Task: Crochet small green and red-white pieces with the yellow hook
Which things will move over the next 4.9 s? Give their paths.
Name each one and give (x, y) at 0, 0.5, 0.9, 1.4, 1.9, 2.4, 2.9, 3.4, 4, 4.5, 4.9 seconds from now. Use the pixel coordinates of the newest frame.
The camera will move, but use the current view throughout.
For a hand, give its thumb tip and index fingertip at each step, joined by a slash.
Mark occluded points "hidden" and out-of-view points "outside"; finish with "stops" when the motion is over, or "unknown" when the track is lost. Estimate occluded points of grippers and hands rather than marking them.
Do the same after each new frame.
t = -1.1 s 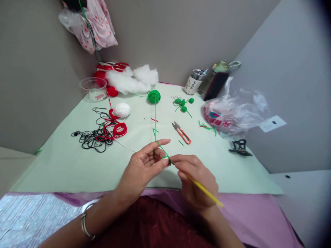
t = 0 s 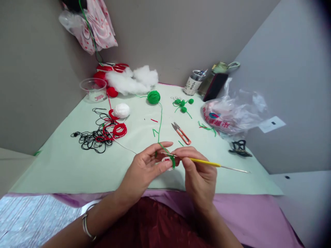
yellow crochet hook: (204, 162) (202, 157) (209, 157) (182, 198) (196, 179) (205, 159) (217, 165) (217, 167) stops
left hand: (175, 160)/(172, 144) (171, 156)/(172, 146) (170, 156)/(172, 147) (172, 158)/(171, 143) (173, 157)/(171, 143) (174, 157)/(174, 146) (168, 152)/(169, 151) (171, 154)/(168, 155) (172, 154)/(168, 156) stops
right hand: (182, 156)/(176, 156) (186, 154)/(179, 155) (192, 156)/(182, 158) (174, 169)/(165, 163) (176, 162)/(169, 157) (182, 153)/(178, 152) (193, 159)/(186, 159) stops

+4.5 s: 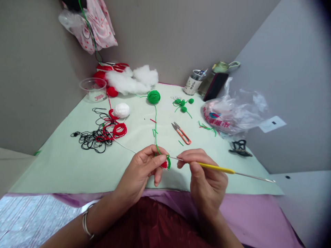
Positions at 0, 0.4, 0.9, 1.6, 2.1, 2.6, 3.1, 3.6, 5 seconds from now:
yellow crochet hook: (216, 168) (217, 168) (218, 168) (217, 174) (217, 174) (218, 174) (209, 167) (203, 152) (203, 163)
left hand: (171, 154)/(168, 157) (171, 154)/(167, 158) (171, 154)/(167, 158) (171, 155)/(167, 159) (172, 154)/(168, 159) (172, 155)/(167, 160) (177, 159)/(173, 155) (175, 157)/(171, 142) (173, 157)/(171, 141)
right hand: (190, 160)/(183, 160) (192, 160)/(184, 161) (192, 161)/(184, 161) (189, 163)/(181, 163) (188, 163)/(181, 164) (189, 163)/(181, 163) (186, 160)/(179, 159) (190, 150)/(182, 153) (183, 157)/(175, 158)

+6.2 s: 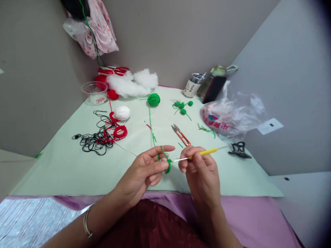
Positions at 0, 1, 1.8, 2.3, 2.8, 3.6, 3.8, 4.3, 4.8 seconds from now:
yellow crochet hook: (204, 153) (185, 193) (208, 160) (172, 165) (120, 208) (151, 203) (150, 208) (146, 190) (148, 196)
small red, white and green crochet piece: (168, 165) (166, 163) (165, 160) (153, 160) (128, 172) (141, 171) (146, 169) (142, 163) (144, 168)
orange thread snips: (181, 136) (181, 136) (181, 136) (181, 136) (178, 131) (166, 166) (172, 157) (171, 163) (163, 172)
left hand: (174, 162)/(175, 149) (174, 159)/(170, 145) (171, 156)/(171, 147) (159, 148)/(153, 153) (123, 157)/(122, 167) (142, 162)/(138, 166) (143, 165)/(136, 171) (140, 154)/(134, 163) (142, 159)/(137, 167)
right hand: (193, 152)/(185, 156) (173, 170)/(165, 164) (187, 157)/(180, 156) (173, 144)/(171, 138) (180, 130)/(177, 136) (140, 170)/(145, 175) (151, 163)/(160, 169) (172, 164)/(158, 174) (162, 169)/(158, 187)

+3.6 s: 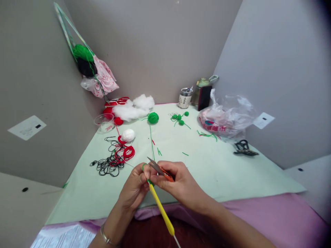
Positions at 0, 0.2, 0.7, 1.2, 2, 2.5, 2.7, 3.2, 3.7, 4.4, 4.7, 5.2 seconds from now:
yellow crochet hook: (161, 207) (160, 212) (156, 197) (157, 201) (160, 203) (167, 184) (182, 185) (188, 168) (187, 162) (196, 165) (194, 183) (190, 164)
small red, white and green crochet piece: (149, 181) (153, 179) (149, 174) (151, 178) (154, 181) (157, 167) (160, 174) (166, 170) stops
orange thread snips: (161, 170) (167, 164) (169, 169) (164, 178) (166, 177) (178, 152) stops
left hand: (148, 173)/(146, 179) (150, 175)/(145, 183) (145, 167)/(143, 177) (148, 170)/(146, 179) (152, 173)/(149, 181) (156, 160)/(154, 163) (159, 163)/(158, 164) (167, 167)/(164, 152) (164, 165)/(165, 158) (163, 165)/(164, 159) (165, 167)/(163, 157) (165, 167)/(166, 156)
right hand: (147, 178)/(152, 183) (155, 173)/(164, 177) (171, 171)/(164, 183) (164, 175)/(166, 194) (166, 174)/(169, 194) (164, 173)/(161, 154) (165, 175)/(154, 168) (168, 167)/(167, 166) (175, 163)/(169, 163) (181, 165)/(172, 169) (175, 174)/(165, 173) (178, 163)/(170, 166)

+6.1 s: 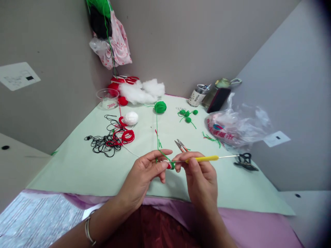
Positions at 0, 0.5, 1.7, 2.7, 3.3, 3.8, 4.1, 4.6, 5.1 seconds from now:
yellow crochet hook: (203, 159) (184, 195) (198, 162) (209, 171) (209, 169) (210, 175) (202, 172) (201, 161) (206, 166)
left hand: (173, 161)/(173, 152) (172, 160)/(170, 149) (172, 161)/(171, 150) (171, 159)/(169, 149) (171, 160)/(169, 158) (173, 161)/(170, 161) (175, 164)/(169, 147) (174, 162)/(170, 147) (173, 162)/(170, 151)
right hand: (189, 158)/(180, 160) (173, 171)/(167, 165) (182, 159)/(175, 159) (189, 163)/(181, 161) (193, 163)/(184, 162) (189, 167)/(179, 165) (184, 163)/(175, 162) (190, 157)/(181, 160) (189, 160)/(180, 161)

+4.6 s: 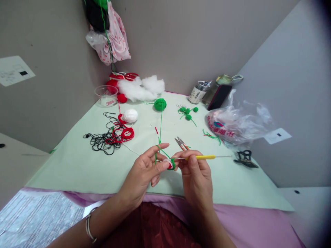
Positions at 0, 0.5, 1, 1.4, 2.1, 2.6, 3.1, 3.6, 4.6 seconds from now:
yellow crochet hook: (202, 158) (207, 163) (210, 163) (212, 165) (221, 166) (213, 167) (212, 168) (207, 162) (199, 166)
left hand: (174, 160)/(170, 145) (173, 160)/(170, 148) (174, 161)/(169, 150) (174, 161)/(170, 149) (174, 161)/(170, 149) (175, 161)/(171, 150) (174, 161)/(168, 143) (174, 166)/(165, 138) (173, 163)/(164, 140)
right hand: (190, 154)/(181, 157) (190, 157)/(180, 158) (195, 160)/(185, 161) (194, 161)/(184, 162) (200, 160)/(190, 161) (194, 162)/(184, 164) (190, 163)/(181, 165) (189, 160)/(180, 164) (181, 161)/(175, 164)

